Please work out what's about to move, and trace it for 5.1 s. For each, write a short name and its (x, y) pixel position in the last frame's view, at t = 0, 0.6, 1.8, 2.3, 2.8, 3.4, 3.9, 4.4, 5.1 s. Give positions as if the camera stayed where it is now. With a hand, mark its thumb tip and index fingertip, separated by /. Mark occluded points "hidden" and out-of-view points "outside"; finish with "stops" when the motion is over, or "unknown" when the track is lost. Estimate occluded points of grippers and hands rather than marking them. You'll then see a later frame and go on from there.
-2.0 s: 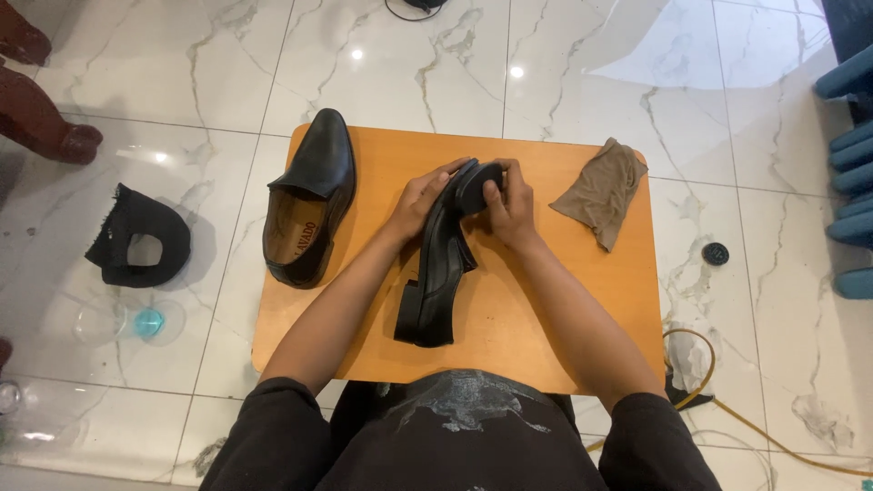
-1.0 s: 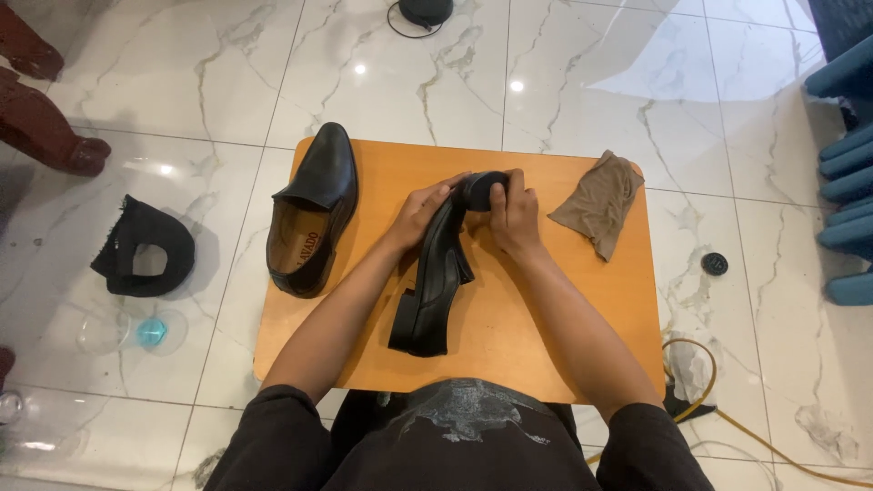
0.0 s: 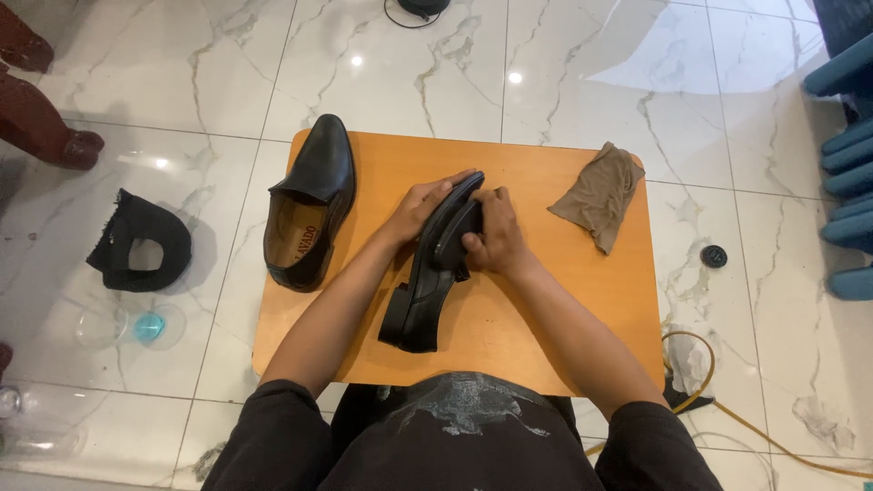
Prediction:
black shoe polish sponge: (460, 232) (477, 200) (465, 218) (479, 196) (468, 206) (457, 231) (478, 197) stops
right hand: (462, 241)/(468, 201) (489, 202)/(490, 176) (473, 220)/(475, 189) (485, 198)/(490, 174) (474, 215)/(475, 190) (463, 237)/(467, 201) (489, 198)/(491, 180) (482, 198)/(488, 184) (495, 193)/(494, 185)

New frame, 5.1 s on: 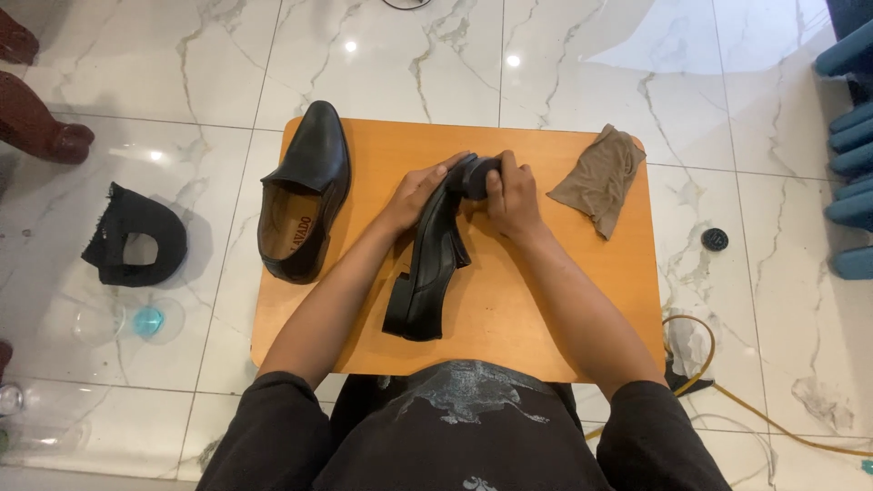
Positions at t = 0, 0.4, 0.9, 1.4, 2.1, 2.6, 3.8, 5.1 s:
black shoe polish sponge: (480, 177) (478, 179) (460, 214) (475, 184) (481, 173) (470, 189) (470, 196) (466, 197)
right hand: (493, 178)/(492, 170) (488, 178)/(492, 173) (467, 214)/(467, 190) (487, 182)/(489, 174) (491, 171)/(496, 173) (476, 185)/(482, 180) (480, 191)/(484, 187) (474, 196)/(476, 181)

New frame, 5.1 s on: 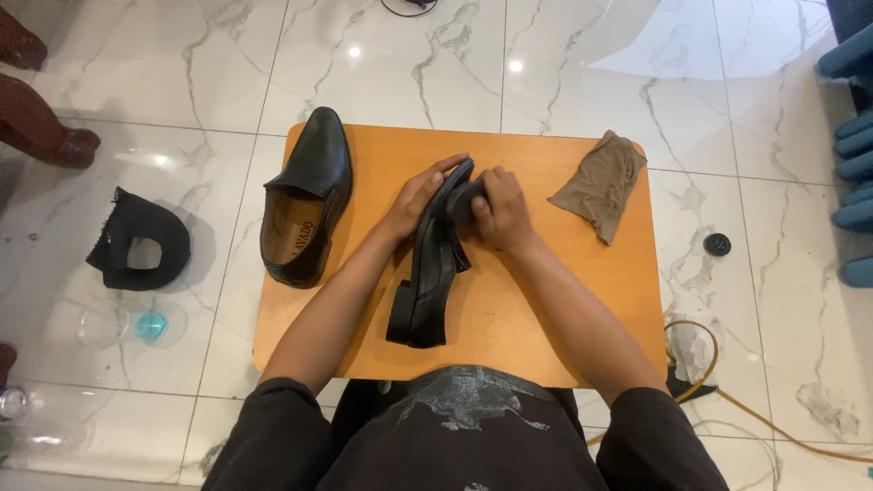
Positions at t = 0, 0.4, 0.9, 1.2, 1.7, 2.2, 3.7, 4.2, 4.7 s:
black shoe polish sponge: (465, 203) (479, 176) (462, 208) (471, 192) (468, 193) (461, 208) (472, 180) (456, 209) (458, 196)
right hand: (473, 202)/(475, 188) (494, 176)/(496, 177) (474, 205)/(470, 198) (482, 188)/(486, 184) (478, 190)/(481, 185) (469, 208)/(468, 191) (489, 179)/(488, 182) (471, 203)/(463, 188) (465, 210)/(472, 182)

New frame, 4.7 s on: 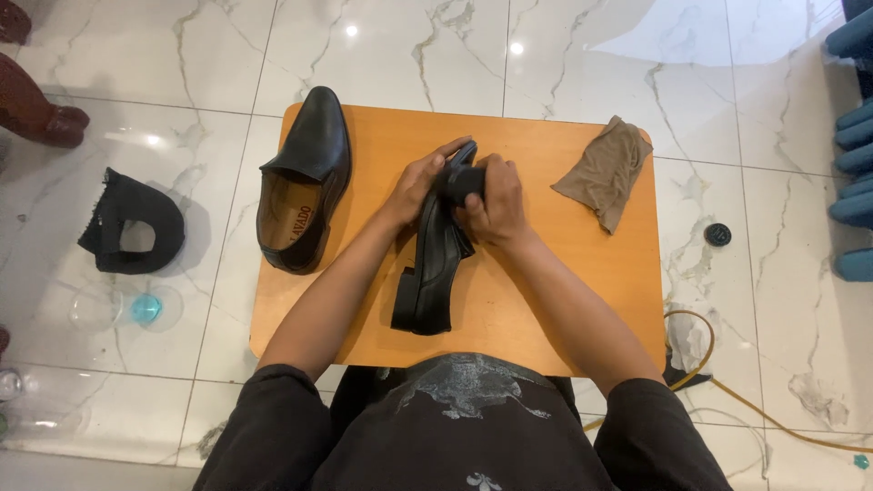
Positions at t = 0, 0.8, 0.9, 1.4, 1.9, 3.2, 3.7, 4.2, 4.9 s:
black shoe polish sponge: (462, 183) (473, 163) (457, 186) (468, 158) (447, 182) (465, 162) (468, 165) (476, 148) (481, 147)
left hand: (438, 154)/(467, 136) (439, 162)/(465, 132) (434, 161)/(462, 131) (427, 161)/(455, 127) (419, 157)/(450, 123) (431, 160)/(457, 129) (434, 164)/(462, 131) (434, 165)/(463, 133) (428, 161)/(452, 127)
right hand: (470, 197)/(477, 168) (466, 181)/(477, 155) (450, 211)/(465, 163) (462, 176)/(478, 127) (442, 197)/(448, 153) (456, 181)/(472, 135) (464, 193)/(480, 135) (486, 168)/(486, 121) (505, 145)/(481, 125)

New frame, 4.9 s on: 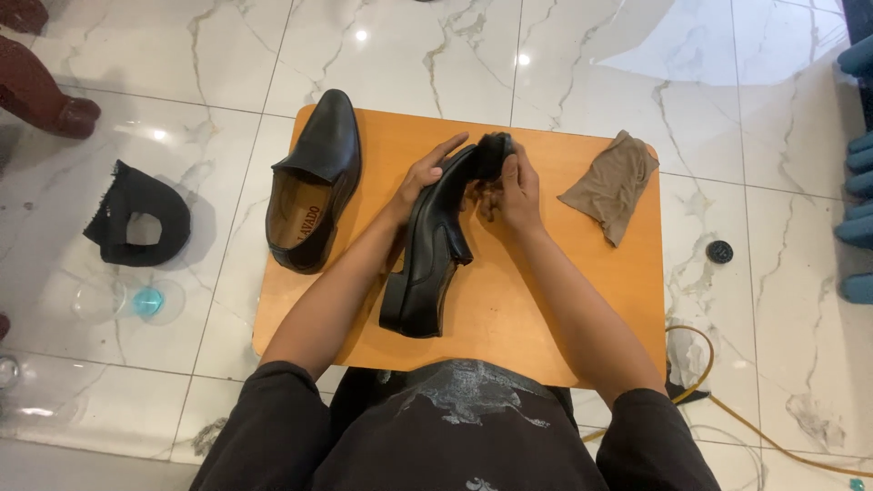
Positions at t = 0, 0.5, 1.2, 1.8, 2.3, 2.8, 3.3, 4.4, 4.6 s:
black shoe polish sponge: (492, 155) (491, 152) (494, 154) (499, 150) (499, 149) (497, 152) (492, 150) (492, 161) (471, 184)
left hand: (440, 167)/(464, 134) (436, 165)/(468, 145) (447, 171)/(475, 149) (449, 171)/(475, 150) (450, 171)/(476, 150) (449, 170)/(475, 149) (451, 171)/(475, 150) (451, 166)/(473, 144) (449, 165)/(473, 142)
right hand: (517, 155)/(493, 134) (512, 154)/(493, 127) (514, 152)/(501, 127) (525, 149)/(500, 125) (525, 149)/(500, 127) (524, 155)/(496, 134) (511, 159)/(501, 121) (480, 178)/(498, 133) (461, 212)/(477, 153)

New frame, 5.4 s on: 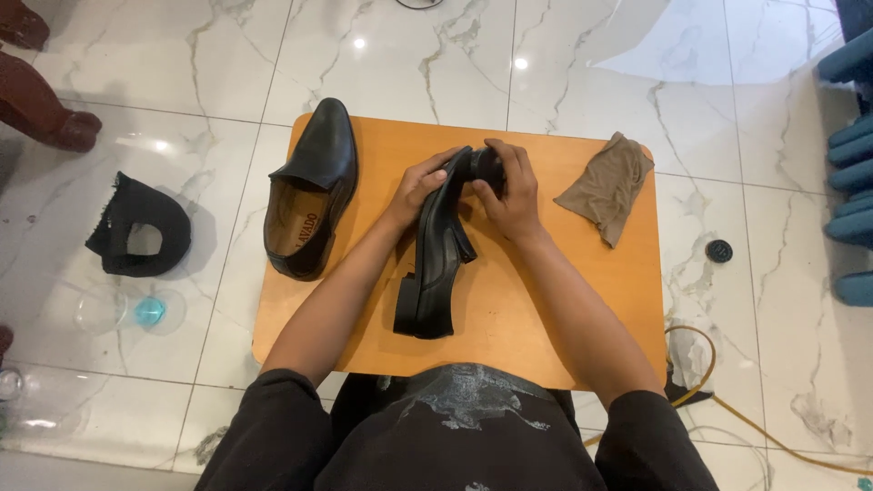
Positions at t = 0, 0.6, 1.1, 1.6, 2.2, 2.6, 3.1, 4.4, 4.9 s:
black shoe polish sponge: (484, 166) (479, 170) (465, 192) (474, 180) (474, 173) (467, 187) (470, 181) (472, 176) (466, 186)
right hand: (473, 182)/(489, 140) (468, 185)/(482, 147) (455, 219)/(474, 165) (462, 198)/(484, 153) (462, 192)/(484, 149) (456, 210)/(474, 158) (460, 201)/(480, 154) (461, 197)/(477, 153) (459, 213)/(472, 152)

